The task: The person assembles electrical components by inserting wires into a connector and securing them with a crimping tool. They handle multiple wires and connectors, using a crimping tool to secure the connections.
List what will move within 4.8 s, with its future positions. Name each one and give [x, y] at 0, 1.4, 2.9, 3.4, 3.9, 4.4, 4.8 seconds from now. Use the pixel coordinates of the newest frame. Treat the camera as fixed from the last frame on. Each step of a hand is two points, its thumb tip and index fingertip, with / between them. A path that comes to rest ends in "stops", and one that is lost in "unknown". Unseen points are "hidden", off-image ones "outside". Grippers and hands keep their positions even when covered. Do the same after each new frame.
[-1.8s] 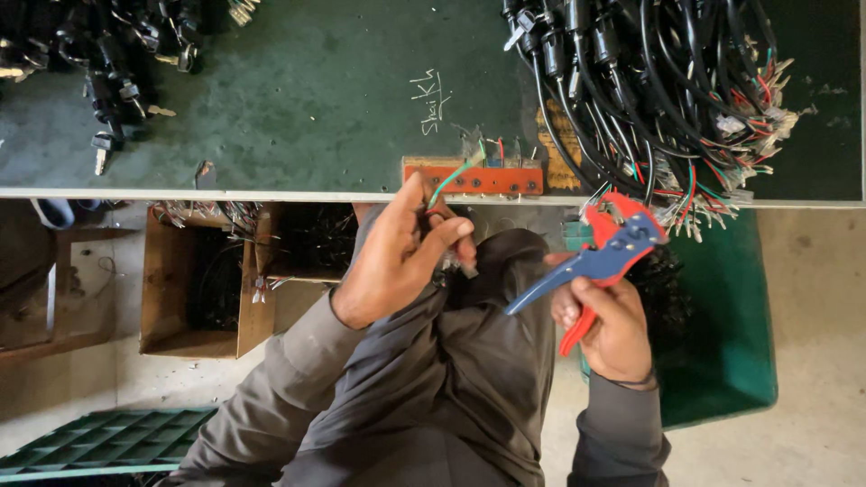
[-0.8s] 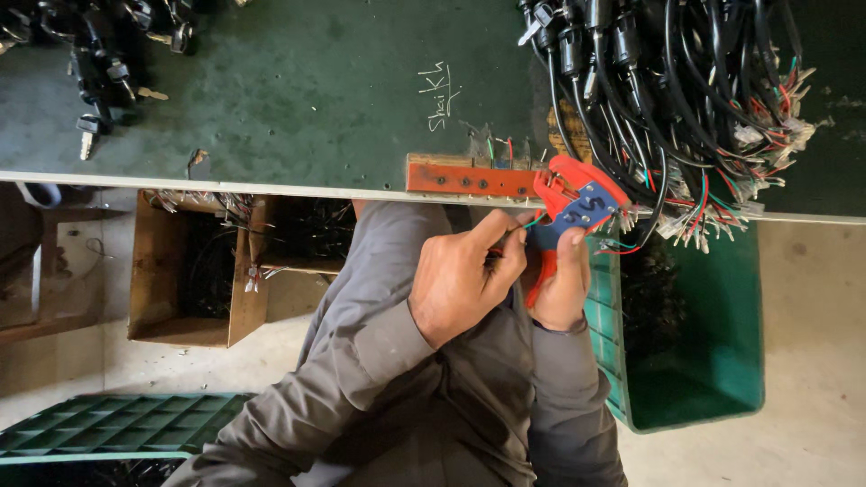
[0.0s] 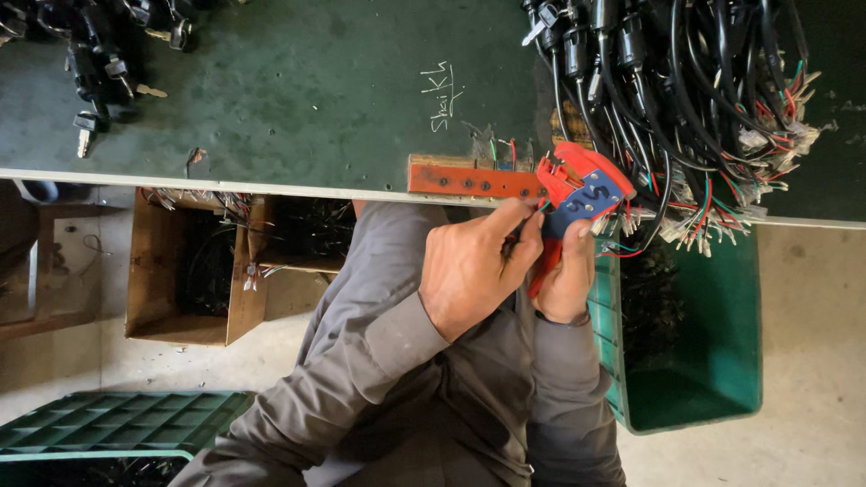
red and blue wire stripper: [574, 207] [581, 164] [583, 172] [587, 167] [586, 164] [584, 162] [582, 153]
ignition switch with green and red wires: [514, 233] [514, 192] [524, 208] [526, 206] [526, 201] [524, 197] [521, 189]
left hand: [540, 224]/[530, 217] [539, 178]/[522, 168] [543, 194]/[537, 178] [548, 196]/[543, 179] [551, 190]/[543, 172] stops
right hand: [591, 227]/[559, 195] [594, 185]/[549, 161] [602, 200]/[553, 156] [606, 199]/[559, 153] [606, 191]/[575, 148] [609, 186]/[584, 129] [599, 179]/[558, 154]

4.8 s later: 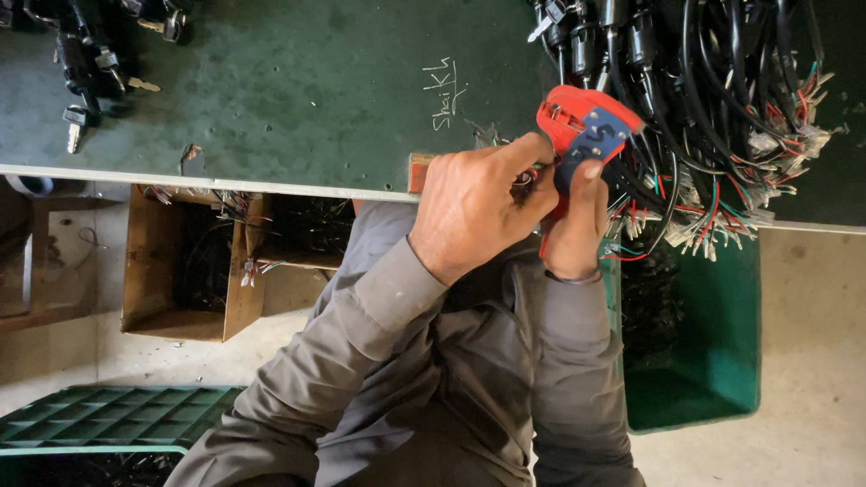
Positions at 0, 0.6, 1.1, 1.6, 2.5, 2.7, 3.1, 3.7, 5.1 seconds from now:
red and blue wire stripper: [585, 146] [618, 145] [584, 218] [593, 223] [601, 188] [592, 195] [610, 161] [563, 202] [568, 213]
ignition switch with green and red wires: [524, 180] [489, 158] [493, 167] [500, 179] [488, 168] [482, 165] [416, 150] [446, 162] [459, 179]
left hand: [553, 177]/[541, 163] [531, 149]/[527, 146] [540, 166]/[529, 174] [545, 179]/[535, 187] [530, 165]/[524, 171] [500, 148]/[498, 156] [438, 134]/[445, 153] [490, 149]/[496, 160] [481, 170]/[483, 167]
right hand: [602, 172]/[560, 147] [596, 169]/[561, 159] [588, 231]/[541, 206] [604, 235]/[552, 207] [597, 200]/[568, 202] [602, 208]/[577, 187] [601, 185]/[616, 152] [547, 222]/[513, 204] [558, 236]/[568, 209]

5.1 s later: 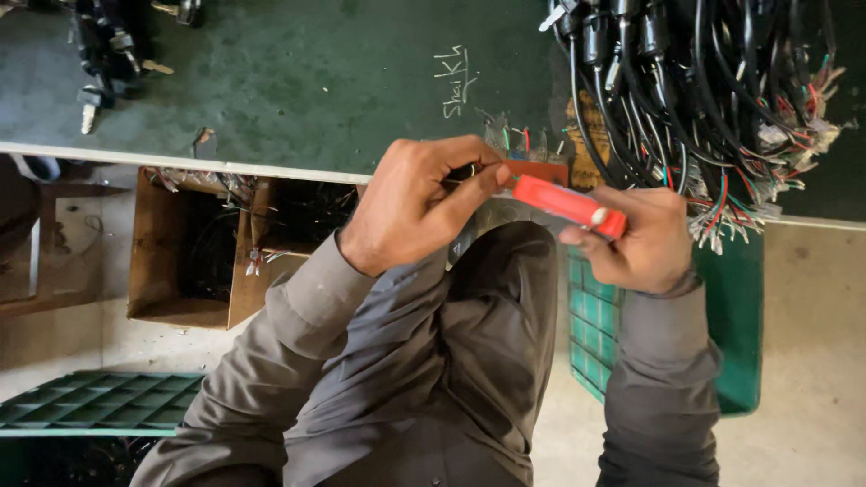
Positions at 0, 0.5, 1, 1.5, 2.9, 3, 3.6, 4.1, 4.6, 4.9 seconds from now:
red and blue wire stripper: [575, 210] [606, 157] [598, 159] [578, 169] [559, 245] [561, 245] [551, 253] [544, 239] [531, 247] [532, 254]
ignition switch with green and red wires: [463, 173] [372, 144] [435, 195] [439, 207] [467, 203] [467, 204] [455, 210] [453, 198] [444, 195] [452, 195]
left hand: [485, 164]/[488, 161] [401, 124]/[409, 139] [468, 194]/[471, 184] [492, 201]/[486, 192] [511, 198]/[502, 210] [515, 197]/[505, 210] [494, 203]/[482, 206] [474, 187]/[472, 185] [464, 168]/[468, 165] [473, 175]/[471, 174]
right hand: [564, 234]/[575, 206] [596, 175]/[606, 150] [520, 188]/[537, 168] [530, 209]/[524, 175] [569, 261]/[502, 267] [573, 260]/[504, 269] [520, 270]/[538, 251] [525, 262]/[529, 259] [520, 264]/[503, 286] [510, 283]/[499, 302]

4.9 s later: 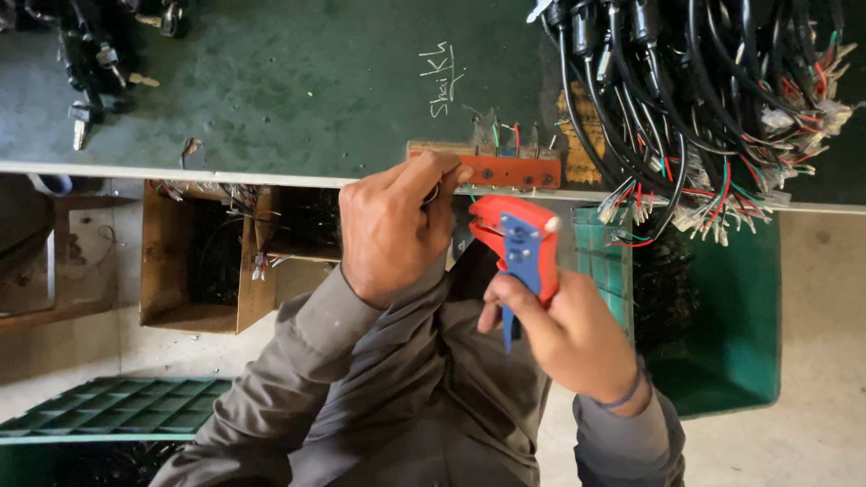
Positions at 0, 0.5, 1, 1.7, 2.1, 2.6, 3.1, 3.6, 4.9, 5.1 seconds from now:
red and blue wire stripper: [520, 249] [587, 271] [643, 236] [640, 246] [615, 234] [618, 237] [616, 231] [635, 228] [614, 245] [619, 236]
ignition switch with green and red wires: [433, 193] [386, 162] [444, 229] [469, 255] [470, 254] [469, 255] [469, 256] [467, 250] [446, 279] [444, 261]
left hand: [453, 172]/[451, 171] [420, 155]/[416, 160] [487, 226]/[481, 216] [510, 265]/[507, 240] [505, 255]/[505, 231] [507, 257]/[505, 236] [503, 261]/[508, 237] [506, 252]/[507, 240] [489, 275]/[486, 266] [493, 254]/[489, 246]
right hand: [498, 280]/[489, 299] [521, 292]/[526, 279] [525, 246]/[557, 225] [527, 251]/[562, 231] [517, 255]/[548, 223] [521, 250]/[550, 222] [525, 252]/[554, 219] [529, 249]/[563, 221] [522, 260]/[553, 235] [516, 267]/[546, 229]

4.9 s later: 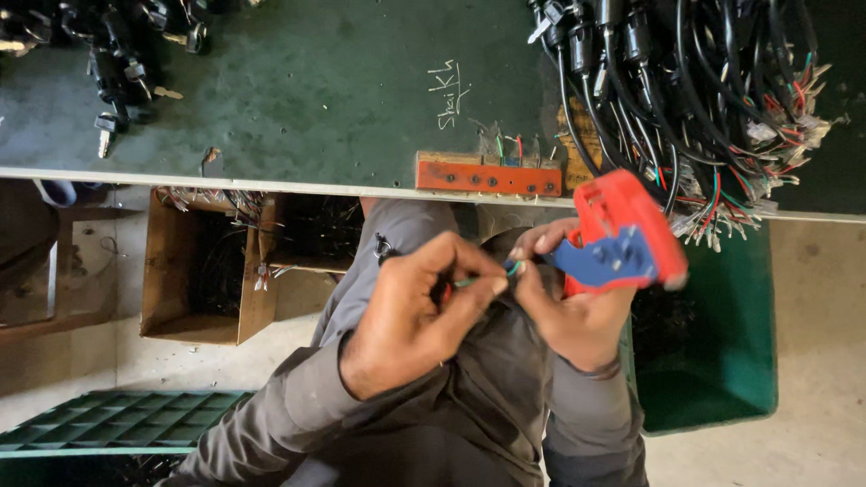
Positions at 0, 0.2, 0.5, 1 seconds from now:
red and blue wire stripper: [613, 252] [618, 243] [628, 244] [648, 256]
ignition switch with green and red wires: [449, 285] [447, 268] [460, 265] [467, 270]
left hand: [491, 282]/[488, 273] [495, 261]/[491, 253] [508, 259]/[506, 251] [516, 266]/[511, 258]

